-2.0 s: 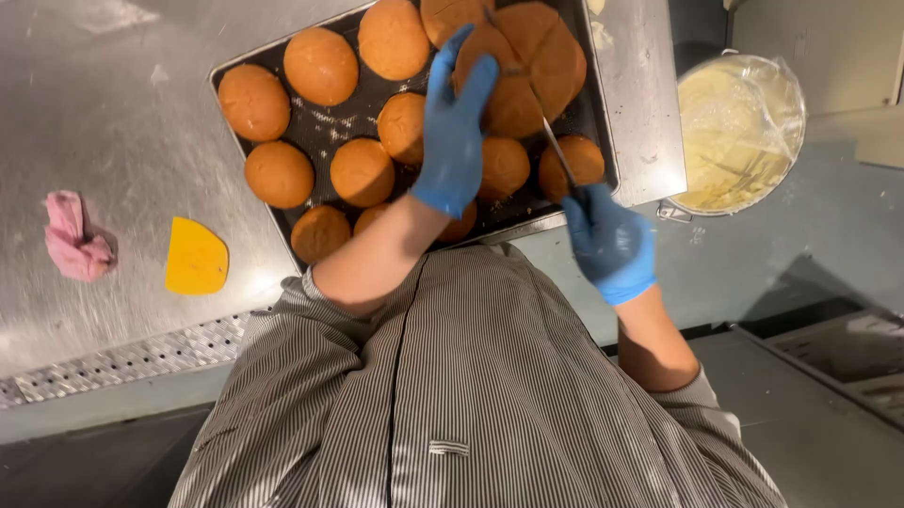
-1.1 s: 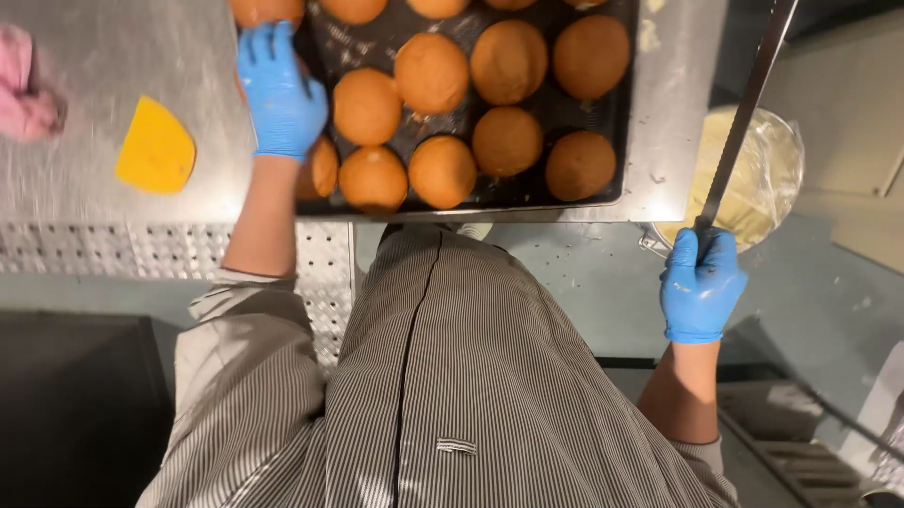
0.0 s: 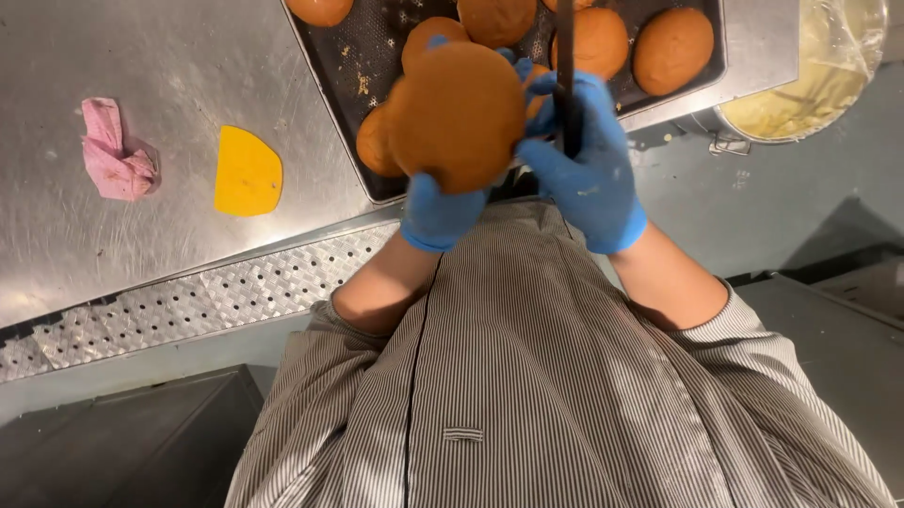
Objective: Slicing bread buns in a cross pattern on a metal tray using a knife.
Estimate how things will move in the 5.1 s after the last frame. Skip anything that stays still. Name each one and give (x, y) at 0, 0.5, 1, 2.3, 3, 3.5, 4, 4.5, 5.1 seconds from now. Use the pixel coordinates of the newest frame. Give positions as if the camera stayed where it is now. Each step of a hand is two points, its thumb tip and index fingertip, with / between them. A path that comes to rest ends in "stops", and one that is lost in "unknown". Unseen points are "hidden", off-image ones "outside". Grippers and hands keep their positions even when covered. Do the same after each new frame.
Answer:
long serrated knife: (565, 49) (478, 108) (490, 111) (518, 99) (484, 110) (552, 103) (475, 122) (482, 111) (547, 45)
round golden bun: (456, 116) (460, 98) (478, 107) (490, 93) (460, 91) (437, 93) (429, 83) (461, 95) (377, 55)
left hand: (408, 202)/(440, 60) (389, 142)/(457, 90) (409, 147)/(469, 94) (423, 113)/(493, 76) (378, 109)/(446, 65) (351, 100)/(417, 50) (370, 105)/(432, 53) (375, 105)/(445, 50) (359, 64)/(340, 34)
right hand: (538, 145)/(546, 113) (546, 228)/(556, 221) (551, 226)/(565, 217) (576, 229)/(580, 221) (558, 240)/(568, 234) (594, 242)/(597, 242) (558, 252)/(569, 244) (550, 238)/(563, 234) (573, 162)/(573, 169)

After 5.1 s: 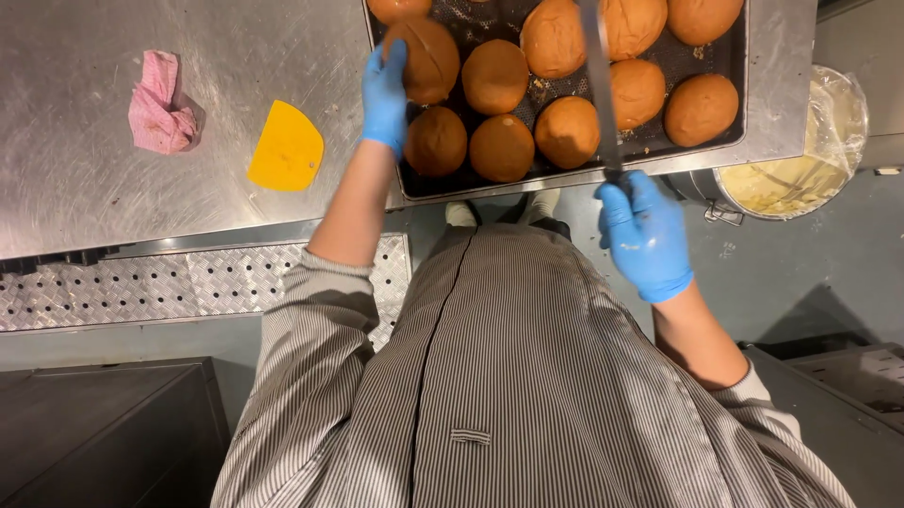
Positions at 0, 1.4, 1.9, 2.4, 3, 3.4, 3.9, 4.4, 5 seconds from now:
long serrated knife: (600, 78) (758, 75) (576, 120) (575, 128) (537, 141) (590, 132) (572, 140) (552, 132) (575, 131)
round golden bun: (421, 59) (422, 104) stops
round golden bun: (494, 76) (590, 157) (560, 129) (592, 159) (531, 121) (567, 125) (573, 142) (578, 154) (545, 123)
left hand: (406, 63)/(393, 31) (526, 145)/(606, 78) (505, 128)/(560, 91) (523, 156)/(572, 124) (442, 92)/(540, 75) (487, 96)/(561, 81) (503, 119)/(565, 89) (485, 136)/(554, 104) (458, 93)/(535, 73)
right hand: (604, 190)/(601, 196) (686, 176)/(676, 169) (608, 250)/(617, 244) (594, 249)/(606, 246) (627, 270)/(642, 264) (622, 265)/(635, 264) (602, 269)/(616, 271) (593, 257)/(606, 254) (614, 265)/(623, 257)

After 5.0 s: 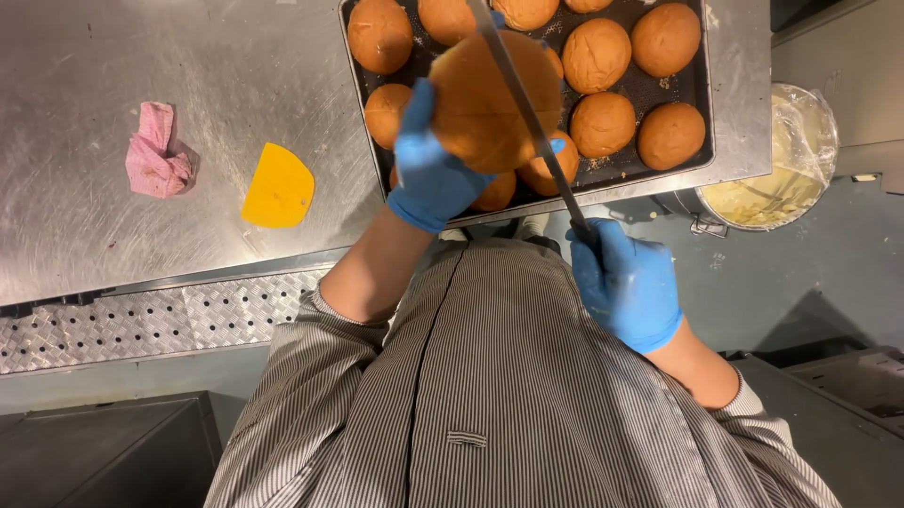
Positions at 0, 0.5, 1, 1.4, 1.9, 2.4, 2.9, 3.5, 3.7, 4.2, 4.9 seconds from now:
long serrated knife: (530, 116) (525, 110) (509, 102) (503, 115) (646, 78) (739, 88) (705, 45) (520, 114) (533, 107) (516, 118) (560, 122)
round golden bun: (494, 102) (517, 122) (498, 96) (476, 71) (448, 83) (440, 104) stops
round golden bun: (537, 55) (537, 55) (537, 55) (537, 55) (537, 55) (533, 51) (611, 109) (498, 103) (521, 130) (500, 120) (476, 105)
left hand: (420, 85)/(491, 65) (456, 102)/(508, 75) (447, 86)/(507, 67) (443, 70)/(464, 49) (445, 77)/(432, 50) (523, 109)/(527, 23) (549, 175)/(567, 72) (430, 121)/(498, 91) (472, 147)/(516, 109) (458, 141)/(524, 104) (416, 99)/(484, 75)
right hand: (577, 242)/(583, 233) (556, 239)/(568, 237) (549, 224)/(563, 224) (552, 212)/(565, 210) (641, 182)/(643, 195) (684, 178)/(690, 177) (652, 129)/(626, 115) (567, 237)/(576, 231) (565, 227)/(581, 229) (555, 234)/(569, 231) (597, 255)/(606, 251)

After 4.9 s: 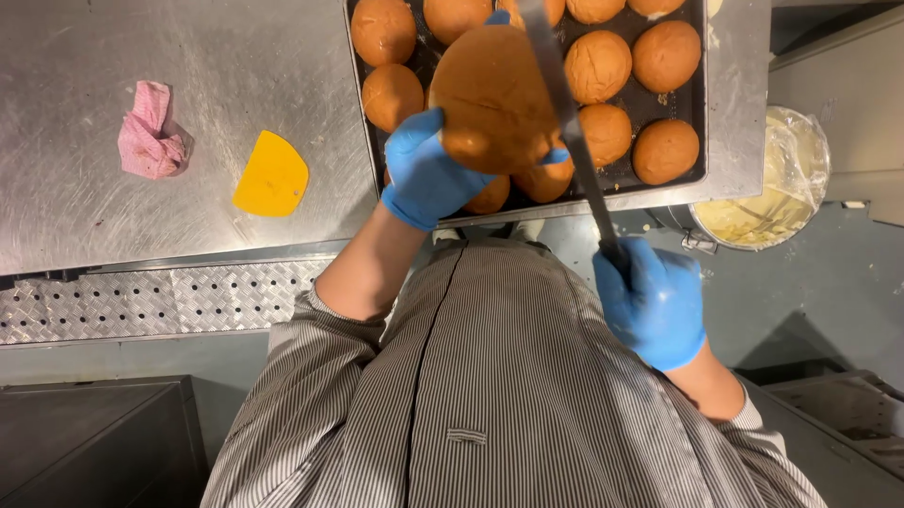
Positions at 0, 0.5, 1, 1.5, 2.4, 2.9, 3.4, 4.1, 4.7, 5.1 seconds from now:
long serrated knife: (569, 124) (536, 126) (513, 135) (509, 129) (558, 111) (564, 114) (558, 114) (588, 91) (519, 110) (491, 99)
round golden bun: (494, 99) (525, 111) (485, 85) (505, 115) (560, 122) (576, 98) (572, 91) (463, 59) (500, 68) (470, 64)
left hand: (428, 92)/(496, 73) (464, 91)/(528, 71) (420, 70)/(504, 40) (431, 77)/(517, 83) (490, 94)/(548, 74) (508, 83)/(570, 63) (535, 123)/(523, 76) (424, 52)/(433, 41) (458, 64)/(460, 40) (420, 60)/(428, 47)
right hand: (597, 257)/(606, 254) (578, 239)/(597, 246) (569, 254)/(581, 251) (583, 248)/(605, 250) (575, 239)/(583, 239) (579, 236)/(586, 234) (590, 222)/(602, 226) (605, 200)/(612, 210) (566, 207)/(580, 212) (547, 207)/(547, 216)

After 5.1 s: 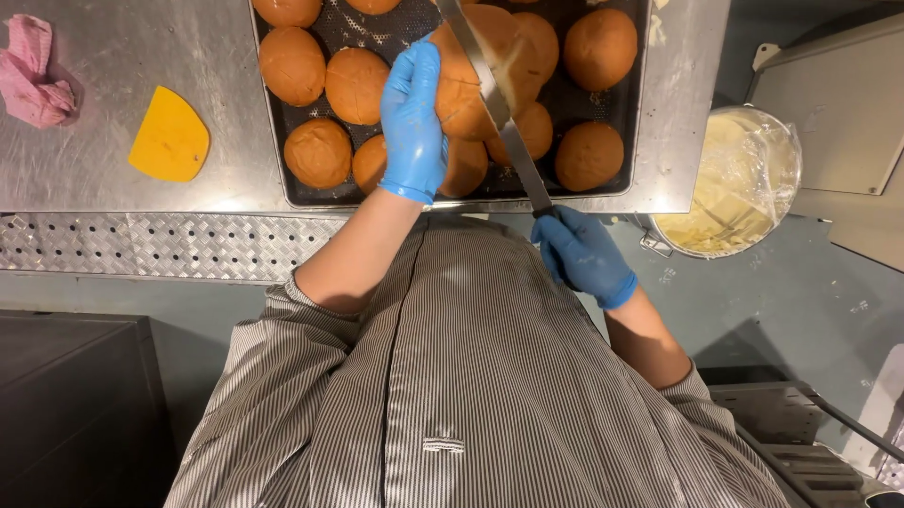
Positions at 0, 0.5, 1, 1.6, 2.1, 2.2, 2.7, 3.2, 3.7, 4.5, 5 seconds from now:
long serrated knife: (497, 106) (631, 93) (761, 125) (758, 91) (656, 138) (594, 142) (561, 134) (531, 136) (545, 123) (584, 139) (601, 125)
round golden bun: (480, 72) (424, 47) (444, 73) stops
wrinkled golden bun: (528, 49) (528, 49) (534, 60) (623, 148) (546, 165) (537, 150) (544, 128) (522, 110) (541, 134) (564, 148) (594, 157)
left hand: (425, 57)/(436, 41) (442, 75)/(431, 21) (536, 97)/(534, 4) (569, 192)/(579, 101) (463, 150)/(547, 117) (458, 145)/(535, 109) (471, 147)/(501, 147) (456, 103)/(534, 90) (467, 126)/(533, 101) (503, 122)/(563, 107) (538, 132)/(583, 122)
right hand: (542, 228)/(540, 235) (619, 204)/(608, 207) (673, 224)/(671, 226) (683, 164)/(652, 140) (636, 263)/(625, 244) (611, 272)/(608, 258) (585, 264)/(591, 261) (575, 276)/(583, 271) (578, 269)/(579, 266) (604, 274)/(612, 269) (599, 260)/(608, 254)

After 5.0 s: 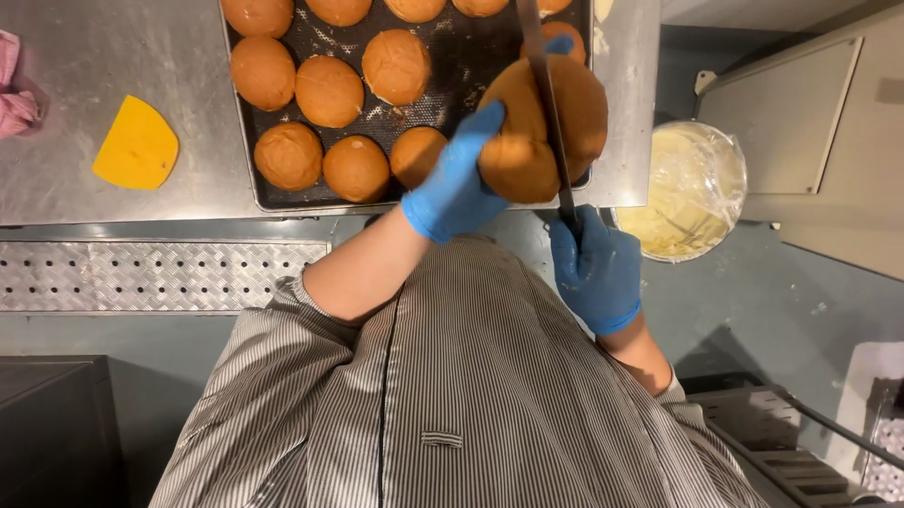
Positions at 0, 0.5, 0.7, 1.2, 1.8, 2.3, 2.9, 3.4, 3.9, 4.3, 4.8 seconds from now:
long serrated knife: (548, 102) (530, 101) (526, 109) (513, 111) (538, 102) (529, 104) (524, 107) (522, 104) (523, 101) (612, 72) (779, 112)
wrinkled golden bun: (542, 127) (521, 85) (527, 106) (502, 102) (515, 104) (512, 73) (514, 85) (522, 92) (516, 63) (506, 45) (507, 42)
left hand: (489, 107)/(532, 99) (461, 75)/(517, 66) (470, 94)/(525, 83) (436, 68)/(501, 76) (462, 85)/(513, 75) (453, 72)/(504, 67) (455, 84)/(485, 97) (451, 75)/(510, 67) (495, 76)/outside (484, 32)/(476, 2) (595, 79)/outside
right hand: (557, 231)/(565, 226) (560, 235)/(566, 228) (556, 238)/(561, 229) (574, 241)/(577, 234) (560, 231)/(563, 225) (556, 234)/(564, 234) (546, 239)/(552, 235) (544, 234)/(548, 228) (568, 210)/(578, 217) (609, 191)/(598, 205) (698, 205)/(693, 210)

